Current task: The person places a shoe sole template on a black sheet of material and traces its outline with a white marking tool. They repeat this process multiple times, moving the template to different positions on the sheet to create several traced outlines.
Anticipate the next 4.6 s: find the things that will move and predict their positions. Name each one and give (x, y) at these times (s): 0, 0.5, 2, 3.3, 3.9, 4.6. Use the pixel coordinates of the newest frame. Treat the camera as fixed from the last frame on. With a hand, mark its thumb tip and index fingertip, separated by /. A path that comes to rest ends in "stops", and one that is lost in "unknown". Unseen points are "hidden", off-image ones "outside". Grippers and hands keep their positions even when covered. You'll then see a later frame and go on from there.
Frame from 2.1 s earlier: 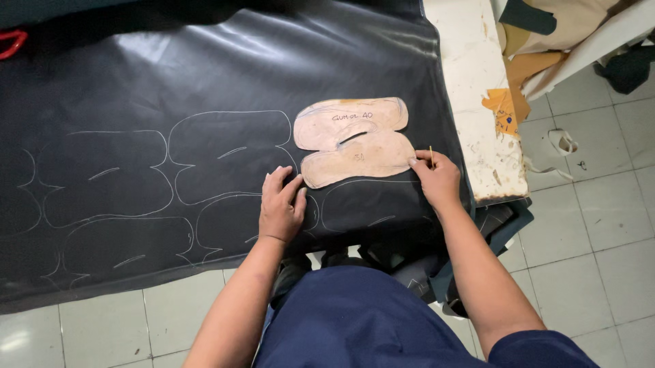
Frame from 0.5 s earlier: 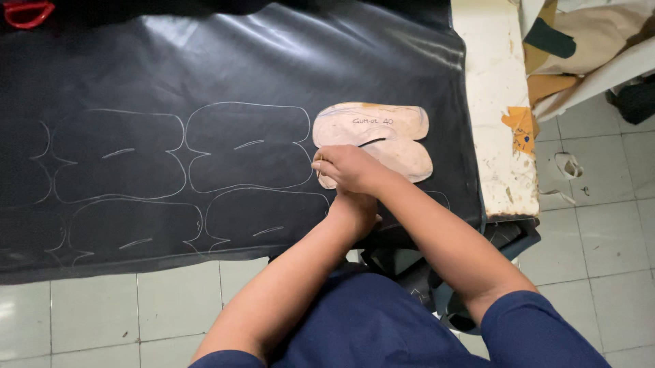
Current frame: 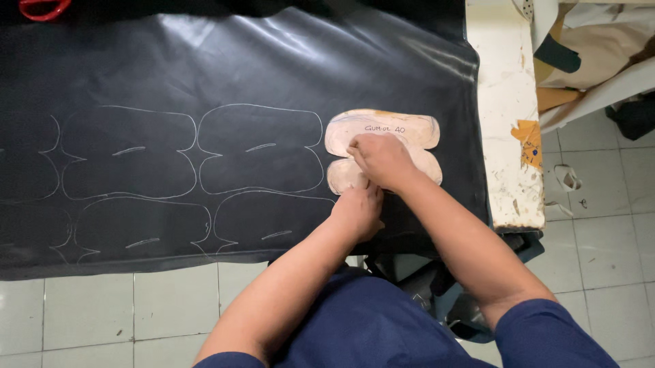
thin marking pen: (354, 146) (330, 110) (446, 173) (427, 148) (396, 132) (394, 139)
left hand: (380, 228)/(376, 191) (375, 224)/(375, 185) (392, 179)/(389, 174) (374, 182)/(387, 168) (370, 182)/(386, 168) (368, 184)/(383, 170)
right hand: (349, 150)/(352, 149) (327, 111)/(329, 109) (445, 174)/(447, 170) (420, 146)/(419, 147) (389, 131)/(388, 132) (391, 138)/(390, 136)

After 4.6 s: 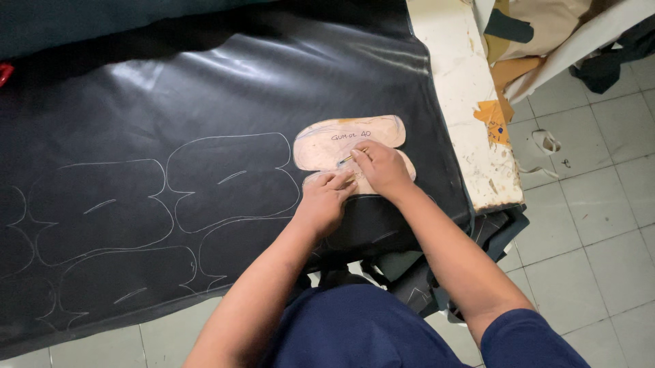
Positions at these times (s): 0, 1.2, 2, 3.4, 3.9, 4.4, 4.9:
tan shoe template marked 40: (352, 156) (326, 150) (106, 318) outside outside stops
thin marking pen: (358, 153) (394, 166) hidden hidden outside (214, 277) (238, 299)
left hand: (342, 200)/(354, 183) (271, 194)/(265, 185) outside/(94, 366) outside outside outside outside
right hand: (355, 153)/(354, 151) (378, 169)/(383, 175) (370, 196)/(373, 177) (8, 267)/(16, 256) outside (204, 259)/(223, 258) (251, 273)/(244, 280)

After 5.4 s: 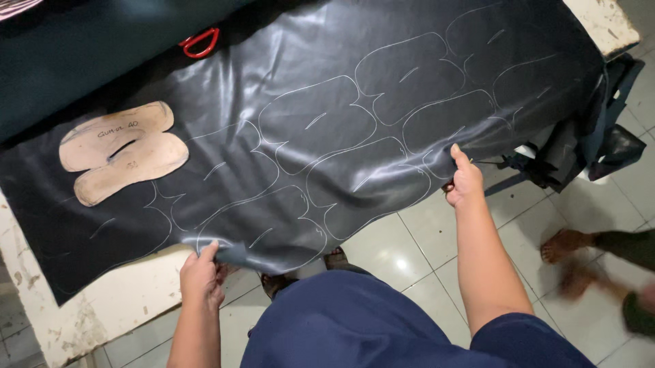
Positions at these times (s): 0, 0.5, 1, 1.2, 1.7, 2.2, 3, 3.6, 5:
thin marking pen: hidden hidden hidden hidden (420, 202) (333, 120) outside outside hidden
black sheet with teal-backed rolled end: (315, 121) (316, 122) (316, 119) (313, 121) (299, 115) stops
stack of worn tan and pink templates: outside outside outside outside outside outside (74, 6) (65, 12) (114, 122)
left hand: (211, 241)/(213, 248) (212, 258)/(218, 261) (217, 265)/(224, 267) (215, 269)/(223, 272) (201, 276)/(195, 285) (113, 159)/(106, 158) outside outside/(3, 3) (94, 157)/(96, 151)
right hand: (454, 146)/(450, 154) (453, 161)/(457, 175) (456, 164)/(461, 180) (449, 169)/(452, 188) (413, 197)/(421, 210) (284, 88)/(285, 92) outside outside outside

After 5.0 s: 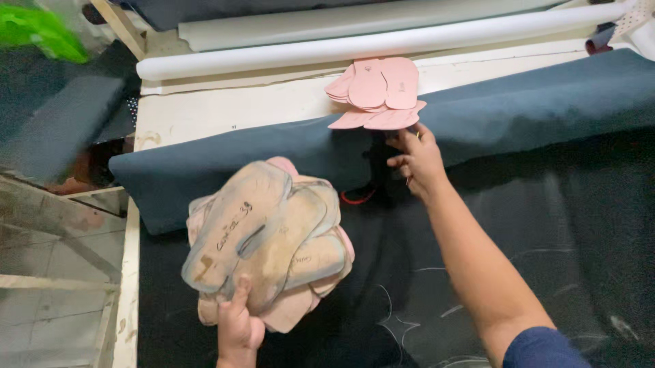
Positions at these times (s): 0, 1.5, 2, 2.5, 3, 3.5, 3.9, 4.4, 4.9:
tan shoe template marked 40: hidden hidden hidden hidden (280, 252) (300, 252) (298, 251) (281, 265) (261, 277)
stack of worn tan and pink templates: (269, 243) (257, 277) (234, 306) (229, 339) outside outside outside hidden hidden
stack of pink templates: (377, 94) (360, 108) (302, 302) (244, 366) (8, 352) outside outside outside hidden
left hand: (245, 278)/(241, 261) (229, 310)/(225, 292) (261, 363)/(252, 330) outside outside outside outside outside (204, 309)/(200, 289)
right hand: (403, 133)/(405, 124) (405, 110)/(390, 98) (350, 262)/(352, 244) (337, 272)/(332, 258) (310, 260)/(330, 245) (324, 248)/(345, 248) (315, 245)/(334, 248) (323, 267)/(341, 271) (307, 286)/(348, 274)

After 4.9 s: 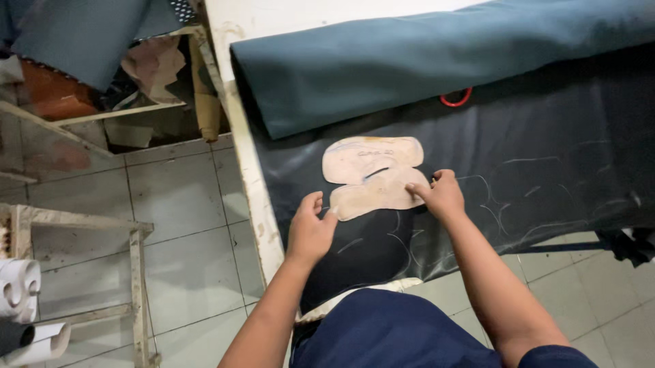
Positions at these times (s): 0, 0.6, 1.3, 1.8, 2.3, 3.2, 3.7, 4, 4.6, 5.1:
tan shoe template marked 40: (376, 177) (423, 196) (407, 171) stops
black sheet with teal-backed rolled end: (532, 191) (532, 191) (524, 191) (509, 188) (513, 186) (516, 177) (506, 193) (507, 194) (528, 200) (539, 203)
left hand: (332, 208)/(318, 193) (330, 246)/(313, 231) (311, 266)/(301, 272) (393, 277)/(383, 275) (400, 287)/(388, 301) (370, 287)/(365, 294) (391, 292)/(380, 307) (395, 292)/(385, 302) (334, 280)/(324, 272) (301, 263)/(276, 258)
right hand: (407, 184)/(438, 172) (444, 204)/(443, 207) (531, 232)/(517, 245) (554, 222)/(531, 228) (537, 217)/(536, 224) (623, 227)/(609, 227) (621, 245)/(618, 256) (621, 245)/(623, 259) (605, 249)/(616, 268) (559, 144)/(558, 132)

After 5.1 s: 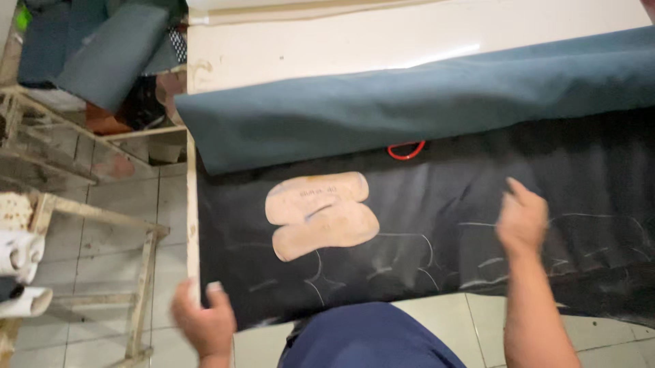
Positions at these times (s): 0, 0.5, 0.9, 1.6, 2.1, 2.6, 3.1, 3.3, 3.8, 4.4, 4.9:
tan shoe template marked 40: (321, 215) (321, 215) (321, 215) (321, 215) (321, 215) (321, 215) (321, 215) (321, 215) (321, 215) (312, 195) (287, 213)
thin marking pen: hidden hidden hidden hidden hidden hidden (388, 64) hidden hidden hidden (354, 218)
black sheet with teal-backed rolled end: (489, 262) (451, 241) (439, 216) (453, 245) (440, 228) (425, 210) (424, 214) (424, 209) (453, 262) (479, 261) (479, 261)
red-handled scissors: (406, 149) (406, 149) (406, 149) (394, 130) (382, 110) (382, 110) (374, 63) stops
left hand: (214, 287)/(190, 279) (265, 274)/(239, 260) (261, 280)/(234, 267) (256, 280)/(230, 267) (256, 284)/(231, 273) (252, 276)/(229, 266) (220, 160)/(200, 145) (212, 130)/(186, 124) (209, 222)/(180, 224) (211, 249)/(194, 239) (218, 234)/(204, 217)
right hand: (511, 199)/(512, 184) (365, 142)/(404, 83) (375, 38)/(385, 21) (409, 130)/(410, 119) (378, 123)/(396, 94) (375, 49)/(387, 36) (375, 79)/(373, 56) (376, 81)/(383, 64) (384, 173)/(391, 165) (368, 205)/(373, 208) (339, 221)/(348, 215)

